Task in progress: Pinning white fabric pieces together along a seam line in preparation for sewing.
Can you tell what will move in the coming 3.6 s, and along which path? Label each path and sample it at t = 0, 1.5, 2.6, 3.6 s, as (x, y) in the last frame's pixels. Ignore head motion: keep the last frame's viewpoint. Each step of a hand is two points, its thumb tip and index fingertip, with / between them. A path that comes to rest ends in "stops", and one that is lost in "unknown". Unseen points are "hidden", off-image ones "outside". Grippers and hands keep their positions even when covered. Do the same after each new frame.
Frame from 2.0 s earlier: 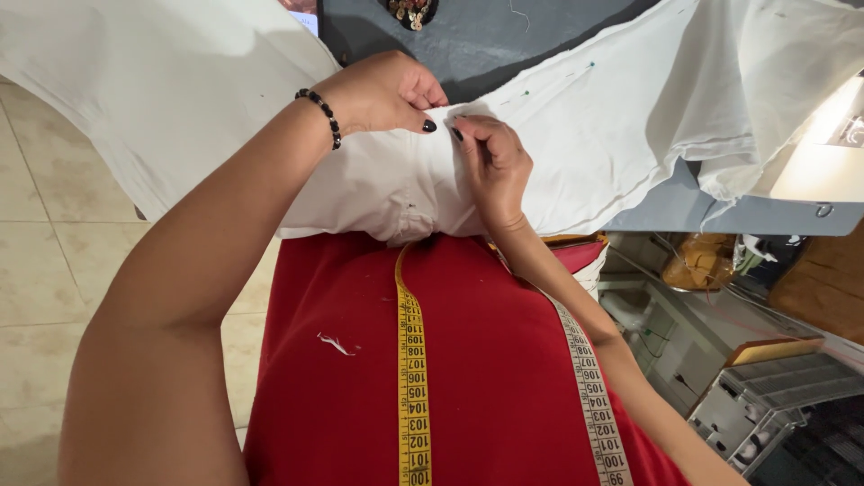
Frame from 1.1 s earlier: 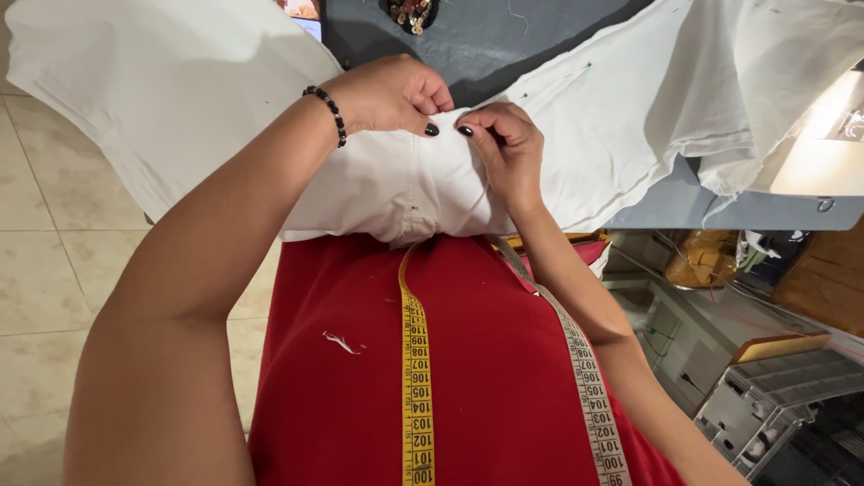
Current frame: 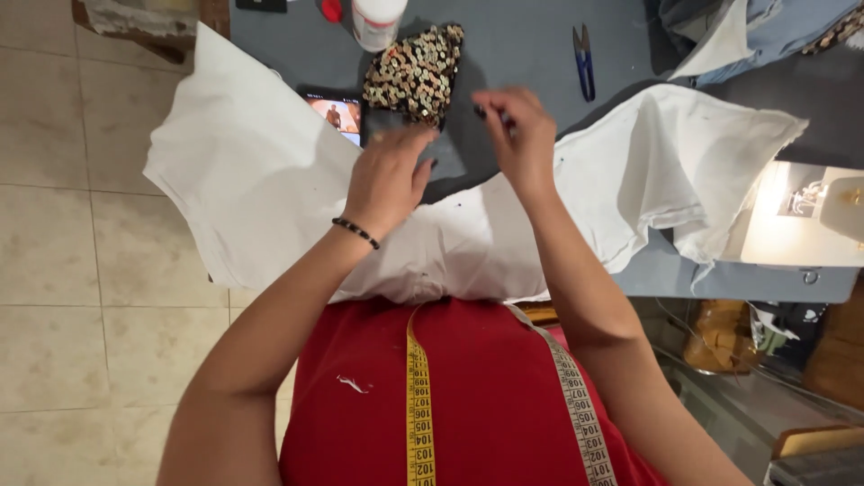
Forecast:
left hand: (426, 160)/(436, 137) (438, 173)/(446, 148) (499, 303)/(513, 286) (750, 241)/(805, 242)
right hand: (487, 107)/(476, 100) (488, 151)/(478, 143) (761, 338)/(753, 327) (780, 268)/(772, 275)

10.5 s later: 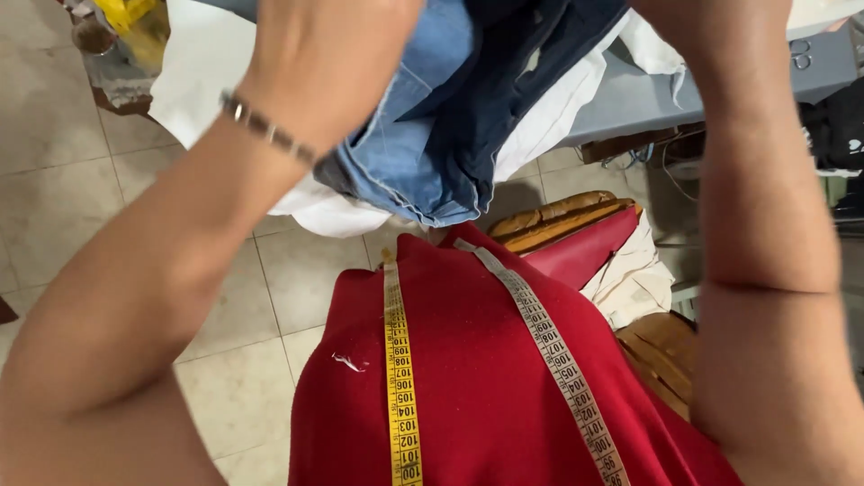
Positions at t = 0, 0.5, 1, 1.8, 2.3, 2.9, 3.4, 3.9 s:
blue denim jeans: hidden (447, 104) outside outside (481, 58) (515, 12) (499, 3) (484, 36)

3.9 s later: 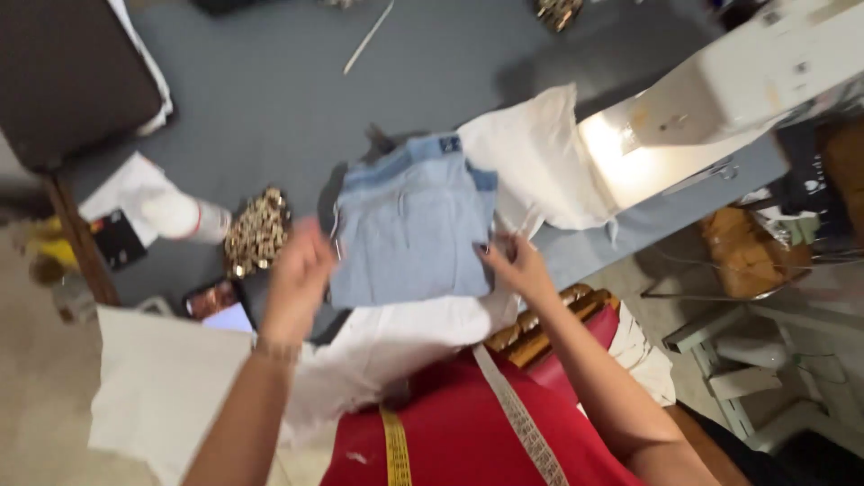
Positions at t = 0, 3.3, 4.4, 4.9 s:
left hand: (334, 239)/(332, 237) outside outside outside
right hand: (483, 240)/(499, 238) outside outside outside

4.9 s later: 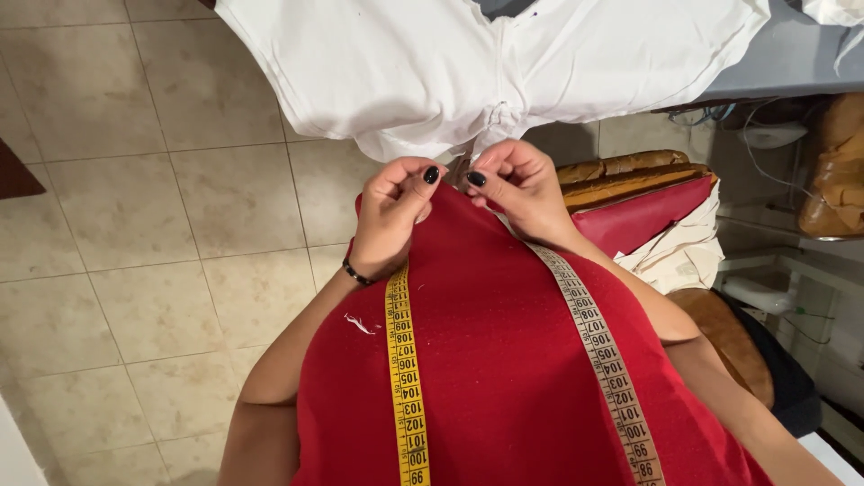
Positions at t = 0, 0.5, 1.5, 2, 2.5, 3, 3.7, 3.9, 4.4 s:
left hand: (436, 172)/(445, 165) (451, 171)/(458, 164) (440, 173)/(455, 160) (445, 187)/(464, 173) (444, 167)/(453, 163) (450, 170)/(458, 169) stops
right hand: (472, 177)/(473, 168) (456, 189)/(458, 177) (467, 185)/(461, 179) (468, 187)/(466, 184) (458, 192)/(451, 190) stops

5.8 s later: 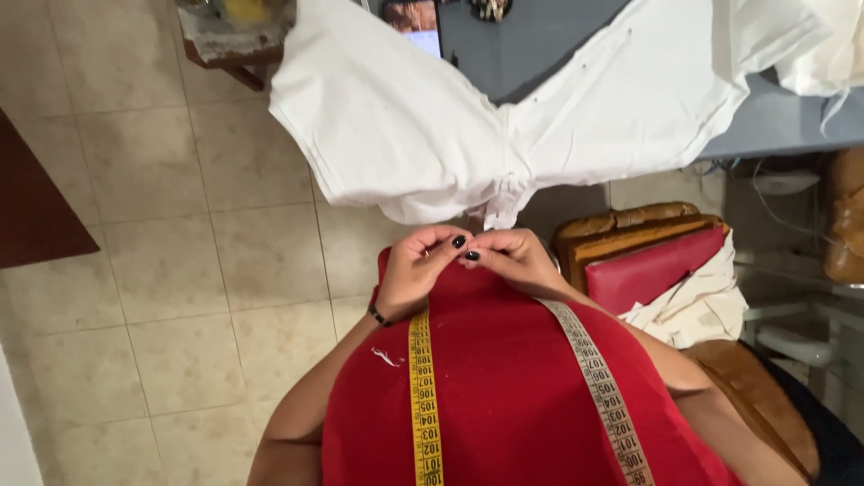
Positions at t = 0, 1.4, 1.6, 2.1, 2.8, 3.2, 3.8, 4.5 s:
thin sewing needle: (464, 248) (496, 144) (500, 164) (514, 181) (568, 184) (568, 186) stops
left hand: (462, 231)/(468, 229) (500, 120)/(506, 129) (508, 141)/(511, 150) (523, 162)/(526, 171) (579, 163)/(582, 175) (582, 163)/(583, 178) (579, 167)/(577, 182) (579, 171)/(583, 182)
right hand: (468, 252)/(459, 251) (496, 157)/(491, 152) (496, 174)/(492, 167) (508, 186)/(506, 179) (558, 194)/(555, 188) (560, 199)/(557, 193) stops

